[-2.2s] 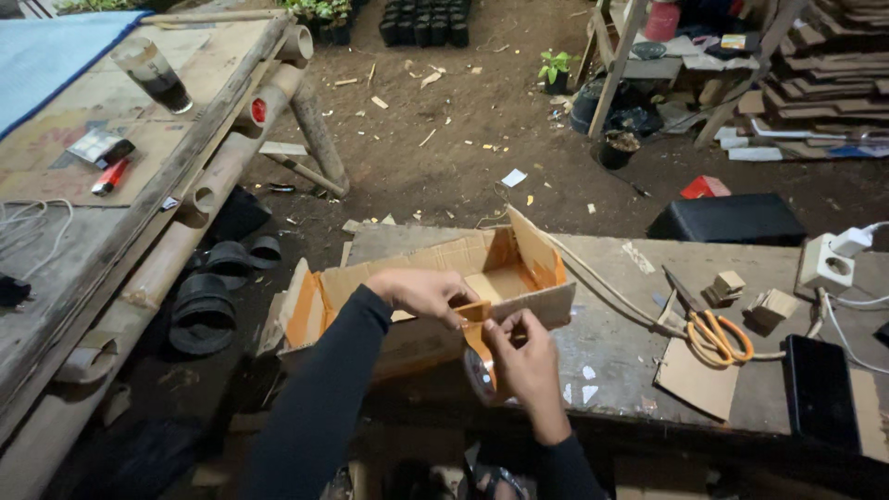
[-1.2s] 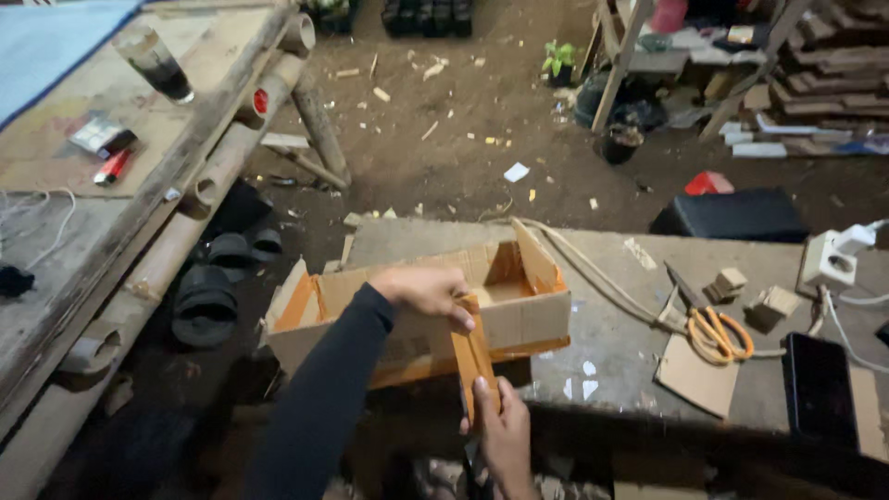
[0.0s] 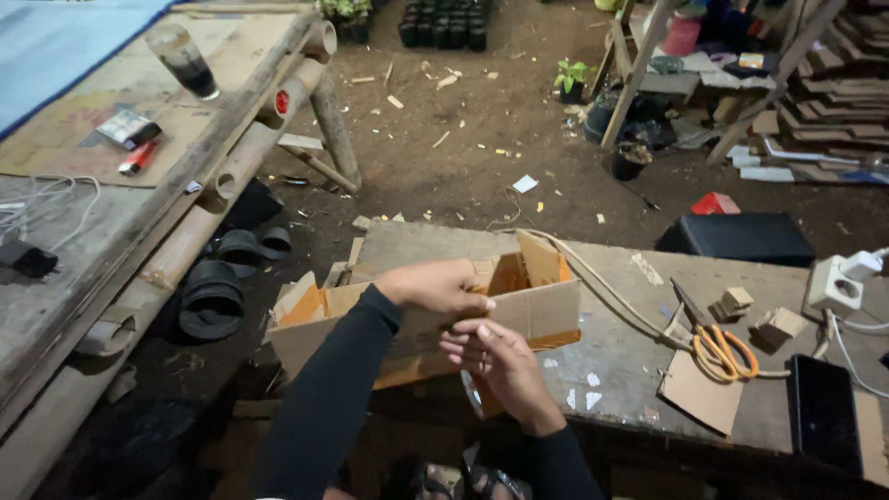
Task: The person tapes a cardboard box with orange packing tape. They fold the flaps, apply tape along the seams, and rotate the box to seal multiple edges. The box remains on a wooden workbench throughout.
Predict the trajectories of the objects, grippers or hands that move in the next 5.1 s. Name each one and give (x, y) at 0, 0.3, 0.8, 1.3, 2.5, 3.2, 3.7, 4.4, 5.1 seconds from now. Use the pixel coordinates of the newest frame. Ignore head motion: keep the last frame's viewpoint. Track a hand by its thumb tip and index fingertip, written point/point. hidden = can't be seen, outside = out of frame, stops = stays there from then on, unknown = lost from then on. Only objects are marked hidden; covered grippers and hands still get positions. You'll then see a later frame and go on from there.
cardboard box: (424, 326) (419, 326) (441, 336) (554, 369) (549, 435) outside outside outside (512, 464)
roll of orange packing tape: (479, 393) (479, 393) (521, 368) (479, 446) outside outside outside (676, 496) outside
left hand: (488, 305)/(461, 308) (480, 312)/(456, 312) (436, 229)/(441, 247) (497, 390)/(524, 394) (438, 374)/(442, 322) (639, 417)/(620, 392) (645, 450)/(615, 416) (682, 462)/(646, 424) outside/(311, 424)
right hand: (483, 327)/(457, 330) (536, 376)/(521, 372) (545, 411)/(568, 347) (495, 484)/(489, 423) outside outside outside (680, 483)/outside (684, 482)/outside

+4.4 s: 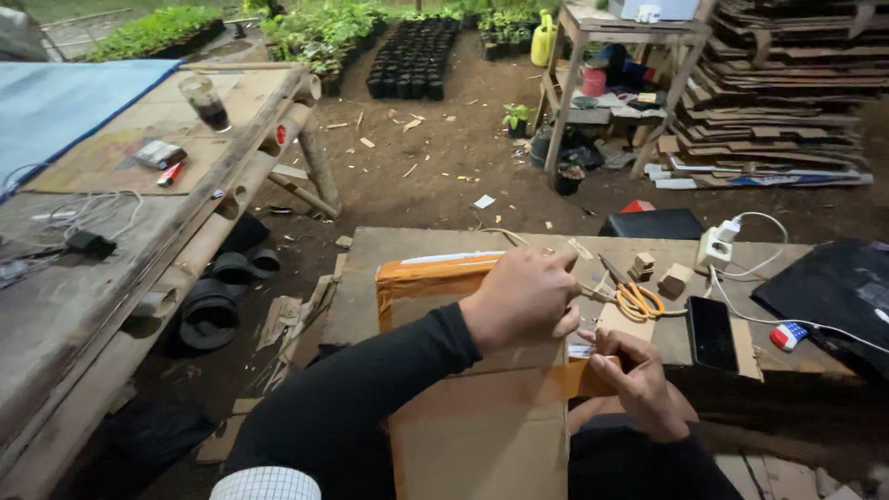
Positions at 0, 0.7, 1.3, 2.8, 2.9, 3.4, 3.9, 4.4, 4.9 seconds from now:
cardboard box: (475, 389) (479, 372) (452, 334) (448, 305) (447, 303) (438, 309) (440, 294) (435, 301) (419, 302)
roll of orange packing tape: (589, 365) (591, 373) (446, 255) (484, 246) (484, 249) (494, 269) (493, 287) (481, 267) (448, 250)
left hand: (576, 315)/(555, 301) (378, 414)/(327, 345) (410, 297)/(421, 301) (455, 291)/(456, 229) (454, 290)/(457, 223) (456, 282)/(462, 228) (480, 273)/(489, 239) (462, 254)/(469, 226) (431, 236)/(461, 214)
right hand: (590, 355)/(609, 365) (596, 359)/(615, 375) (447, 237)/(445, 256) (487, 222)/(490, 242) (491, 224)/(494, 246) (502, 246)/(495, 263) (498, 276)/(499, 296) (513, 304)/(513, 296) (446, 370)/(439, 387)

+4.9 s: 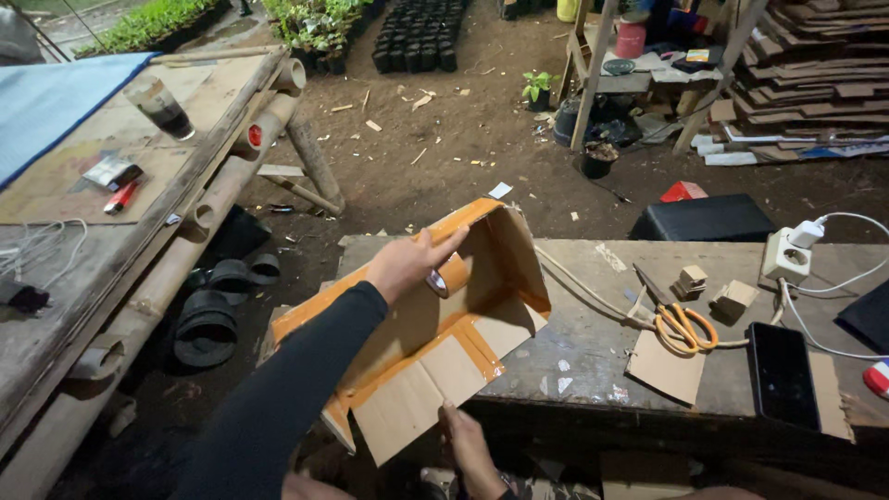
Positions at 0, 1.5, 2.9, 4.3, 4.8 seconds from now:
cardboard box: (417, 331) (439, 370) (446, 364) (447, 374) (458, 371)
roll of orange packing tape: (446, 275) (432, 313) (419, 310) (438, 318) (440, 321)
left hand: (427, 254)/(462, 228) (407, 315)/(414, 294) (386, 313)/(390, 275) (406, 289)/(399, 301) (431, 316)/(406, 302)
right hand: (452, 404)/(444, 423) (529, 352)/(532, 346) (494, 333)/(499, 306) (453, 340)/(453, 317) (459, 343)/(446, 314)

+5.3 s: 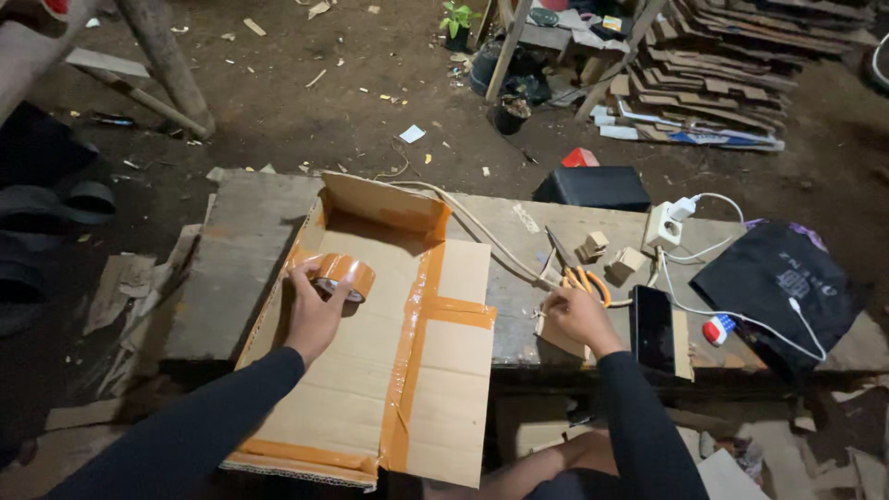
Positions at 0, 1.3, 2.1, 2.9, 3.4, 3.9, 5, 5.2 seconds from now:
roll of orange packing tape: (342, 279) (344, 280) (344, 279) (345, 280) (338, 281) (340, 287) (183, 252) (196, 256)
thin metal cutter blade: (547, 267) hidden (543, 264) (557, 228) (316, 252) (315, 246) (523, 305) (523, 305)
left hand: (349, 280)/(317, 266) (360, 283)/(323, 270) (357, 284)/(320, 275) (361, 285)/(323, 275) (362, 286)/(318, 273) (360, 281)/(324, 271) (238, 263)/(225, 253) (256, 251)/(241, 238)
right hand: (556, 301)/(551, 295) (526, 255)/(535, 245) (534, 265)/(540, 260) (572, 205)/(576, 200) (346, 246)/(330, 249) (337, 243)/(328, 244) (542, 289)/(547, 294) (544, 289)/(548, 291)

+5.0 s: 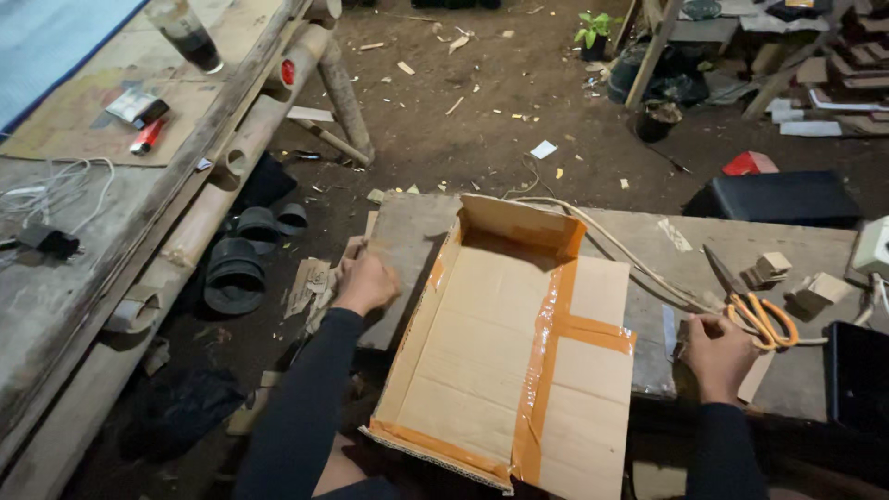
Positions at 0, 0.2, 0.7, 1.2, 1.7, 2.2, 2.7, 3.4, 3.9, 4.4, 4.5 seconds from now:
cardboard box: (493, 347) (493, 347) (501, 349) (500, 355) (518, 365) (510, 368) (503, 358) (492, 354) (480, 374) (572, 320) (595, 304)
roll of orange packing tape: (354, 260) (363, 264) (375, 292) (375, 292) (375, 292) (375, 292) (375, 292) (375, 292) (375, 292) hidden hidden
left hand: (391, 270)/(382, 262) (405, 261)/(394, 249) (433, 280)/(426, 274) (436, 292)/(426, 301) (465, 327)/(442, 327) (539, 354)/(540, 318) (555, 222)/(564, 208) (558, 241)/(551, 237) (539, 241)/(531, 243) (511, 154)/(530, 146) (483, 165)/(499, 155)
right hand: (694, 315)/(700, 321) (697, 315)/(703, 318) (690, 313)/(695, 314) (615, 321)/(583, 316) (576, 369)/(580, 326) (597, 410)/(596, 377) (593, 415)/(600, 371) (546, 402)/(569, 355) (612, 404)/(585, 394) (732, 418)/(719, 382) (759, 394)/(748, 358)

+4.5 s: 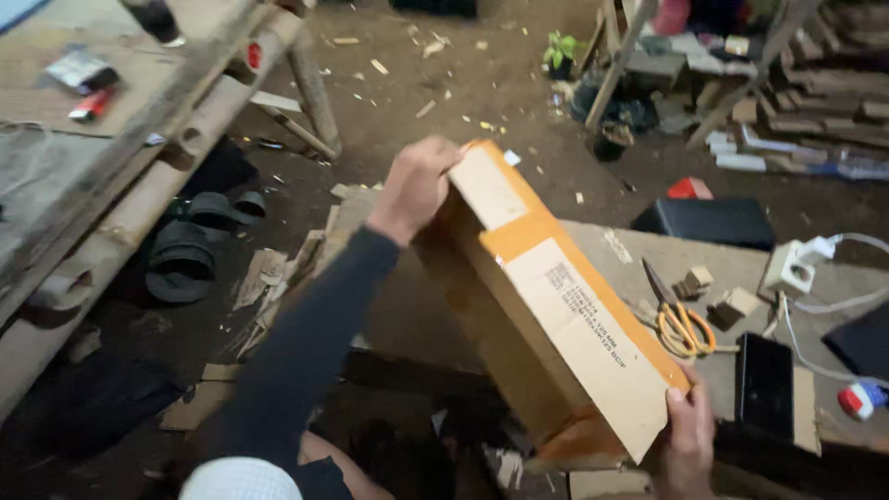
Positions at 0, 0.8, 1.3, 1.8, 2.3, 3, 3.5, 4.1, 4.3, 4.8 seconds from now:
cardboard box: (542, 306) (514, 285) (516, 288) (533, 290) (533, 290) (533, 290) (533, 290) (533, 290) (533, 290) (530, 302)
roll of orange packing tape: hidden hidden hidden (315, 288) (445, 336) (406, 377) (412, 213) (405, 215) (405, 213) (406, 225)
left hand: (444, 166)/(460, 158) (376, 236)/(378, 235) (367, 272)/(362, 224) (323, 314)/(330, 293) (436, 404)/(426, 377) (379, 358)/(382, 355) (359, 218)/(374, 226) (396, 244)/(395, 254) (369, 263)/(354, 212) (380, 256)/(383, 241)
right hand: (677, 392)/(671, 360) (640, 224)/(643, 207) (559, 273)/(560, 245) (495, 346)/(502, 341) (461, 368)/(453, 327) (436, 412)/(431, 357) (420, 212)/(442, 187) (399, 215)/(409, 174) (401, 214)/(415, 180) (406, 213)/(419, 212)

